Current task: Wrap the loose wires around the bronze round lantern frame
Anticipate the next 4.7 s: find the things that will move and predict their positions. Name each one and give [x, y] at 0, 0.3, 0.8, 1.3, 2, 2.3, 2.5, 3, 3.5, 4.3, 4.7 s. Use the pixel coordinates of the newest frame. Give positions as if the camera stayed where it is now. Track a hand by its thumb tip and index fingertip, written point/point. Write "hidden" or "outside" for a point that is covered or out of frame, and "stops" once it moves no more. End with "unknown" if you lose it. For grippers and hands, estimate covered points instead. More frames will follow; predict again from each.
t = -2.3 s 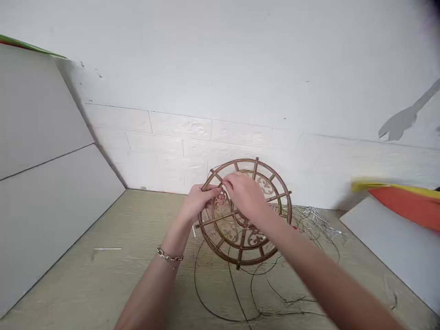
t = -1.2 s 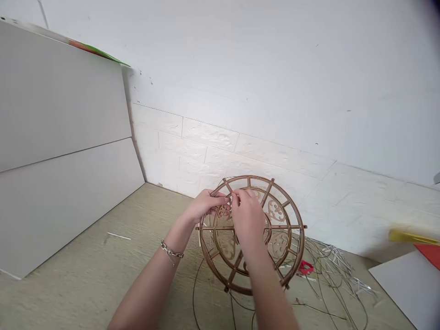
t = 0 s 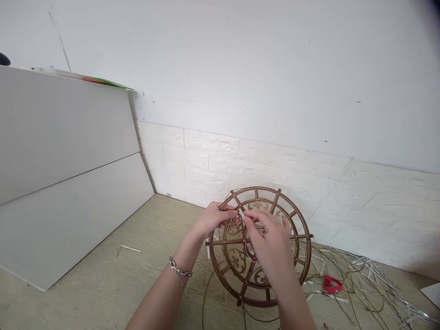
bronze round lantern frame: [259, 246] [256, 240] [255, 238] [257, 237] [249, 244] [245, 240] [245, 239] [240, 233] [252, 242] [245, 240] [241, 236]
left hand: [238, 212]/[239, 216] [237, 209]/[236, 214] [239, 210]/[237, 212] [239, 210]/[236, 211] [234, 213]/[234, 220] [232, 213]/[232, 220] [233, 212]/[233, 220] [222, 207]/[222, 215] [232, 210]/[232, 213] [229, 210]/[229, 212] [227, 208]/[227, 214]
right hand: [247, 218]/[242, 216] [231, 238]/[228, 243] [230, 240]/[227, 244] [232, 240]/[230, 254] [275, 213]/[273, 213] [285, 215]/[273, 217] [273, 211]/[273, 218] [270, 205]/[267, 211] [274, 205]/[267, 207] [265, 226]/[262, 228] [262, 223]/[258, 229]

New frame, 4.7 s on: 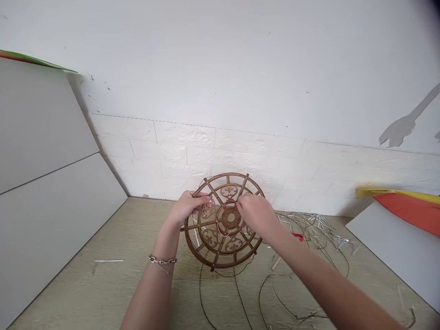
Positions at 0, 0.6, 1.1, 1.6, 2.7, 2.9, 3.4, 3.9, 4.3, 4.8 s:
bronze round lantern frame: [228, 219] [228, 211] [232, 215] [243, 220] [261, 204] [263, 203] [262, 201] [257, 194] [251, 195] [247, 195]
left hand: [212, 197]/[212, 202] [207, 193]/[208, 193] [204, 194]/[205, 194] [214, 190]/[219, 195] [224, 194]/[233, 199] [232, 199]/[237, 200] [241, 205]/[241, 204] [235, 198]/[234, 197] [232, 197]/[231, 197] [227, 196]/[228, 197]
right hand: [243, 204]/[241, 210] [243, 223]/[238, 216] [295, 208]/[275, 206] [285, 217]/[277, 215] [300, 222]/[292, 217] [301, 223]/[294, 219] [298, 224]/[291, 220] [254, 215]/[249, 209] [234, 215]/[231, 215] [230, 213]/[227, 215]

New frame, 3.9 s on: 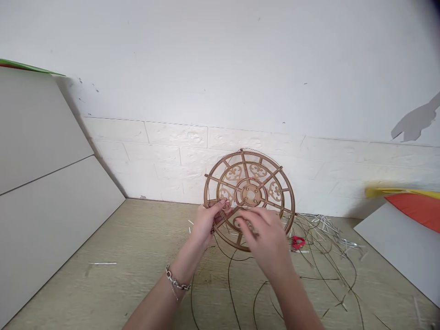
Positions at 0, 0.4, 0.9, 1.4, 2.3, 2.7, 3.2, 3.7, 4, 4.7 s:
bronze round lantern frame: [250, 197] [245, 198] [240, 198] [238, 199] [232, 196] [233, 197] [229, 197] [224, 197] [224, 194] [220, 185]
left hand: [227, 201]/[226, 200] [223, 200]/[224, 200] [219, 200]/[220, 200] [218, 199]/[219, 200] [211, 196]/[211, 195] [211, 197]/[212, 195] [206, 195]/[208, 194] [204, 196]/[204, 195] [201, 195]/[202, 193] [194, 190]/[196, 189]
right hand: [244, 220]/[240, 214] [226, 219]/[223, 219] [222, 217]/[220, 219] [221, 217]/[218, 220] [215, 217]/[218, 205] [240, 229]/[236, 230] [239, 231]/[238, 234] [229, 229]/[226, 231] [234, 230]/[230, 231] [231, 222]/[227, 218]

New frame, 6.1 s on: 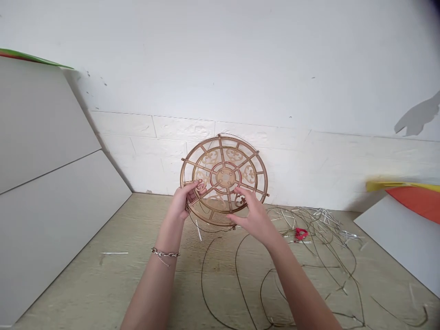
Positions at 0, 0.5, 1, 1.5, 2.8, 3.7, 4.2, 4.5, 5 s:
bronze round lantern frame: [224, 180] [224, 179] [224, 178] [230, 184] [280, 169] [243, 167] [238, 164] stops
left hand: [199, 182]/[202, 181] [199, 182]/[201, 181] [198, 182]/[201, 180] [201, 185]/[203, 183] [229, 196]/[236, 188] [225, 190]/[224, 185] [223, 187]/[221, 183] stops
right hand: [230, 213]/[235, 188] [232, 209]/[232, 214] [236, 208]/[232, 213] [276, 182]/[279, 176] [317, 182]/[312, 184] [256, 210]/[254, 210] [239, 215]/[236, 218] [239, 213]/[236, 218] [238, 211]/[238, 216]

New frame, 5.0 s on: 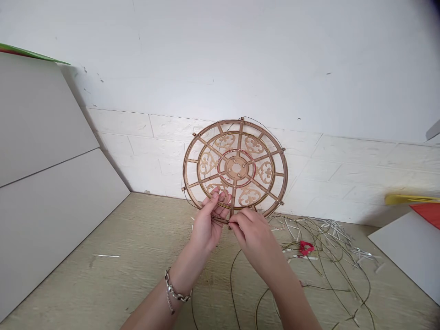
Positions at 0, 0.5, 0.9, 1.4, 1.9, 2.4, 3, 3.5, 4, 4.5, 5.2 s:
right hand: [234, 222]/[233, 227] [236, 222]/[233, 227] [236, 222]/[231, 227] [237, 222]/[232, 226] [237, 221]/[231, 226] [235, 220]/[230, 225] [245, 223]/[231, 223] [233, 221]/[232, 226] [236, 222]/[232, 227] [237, 225]/[230, 229] [240, 224]/[229, 223]

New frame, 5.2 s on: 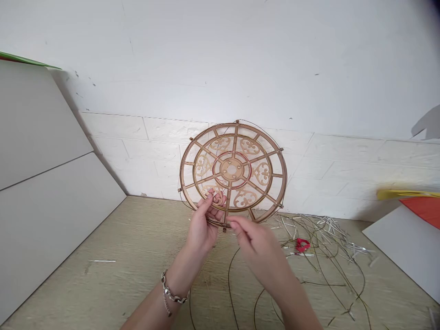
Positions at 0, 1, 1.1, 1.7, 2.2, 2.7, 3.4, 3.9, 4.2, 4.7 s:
bronze round lantern frame: [233, 173] [247, 178] [251, 176] [245, 174] [233, 171] [226, 168] [224, 168] stops
left hand: [213, 196]/[212, 192] [187, 184]/[211, 186] [185, 188]/[213, 186] [216, 199]/[225, 191] [208, 192]/[215, 186] [203, 189]/[207, 183] [212, 193]/[209, 186] [207, 192]/[204, 184] stops
right hand: [235, 224]/[224, 224] [287, 195]/[287, 188] [290, 195]/[290, 188] [281, 196]/[282, 190] [300, 207]/[316, 193] [242, 226]/[237, 226] [242, 219]/[241, 225] [240, 217]/[237, 222] [241, 218]/[234, 223] [236, 218]/[235, 221]

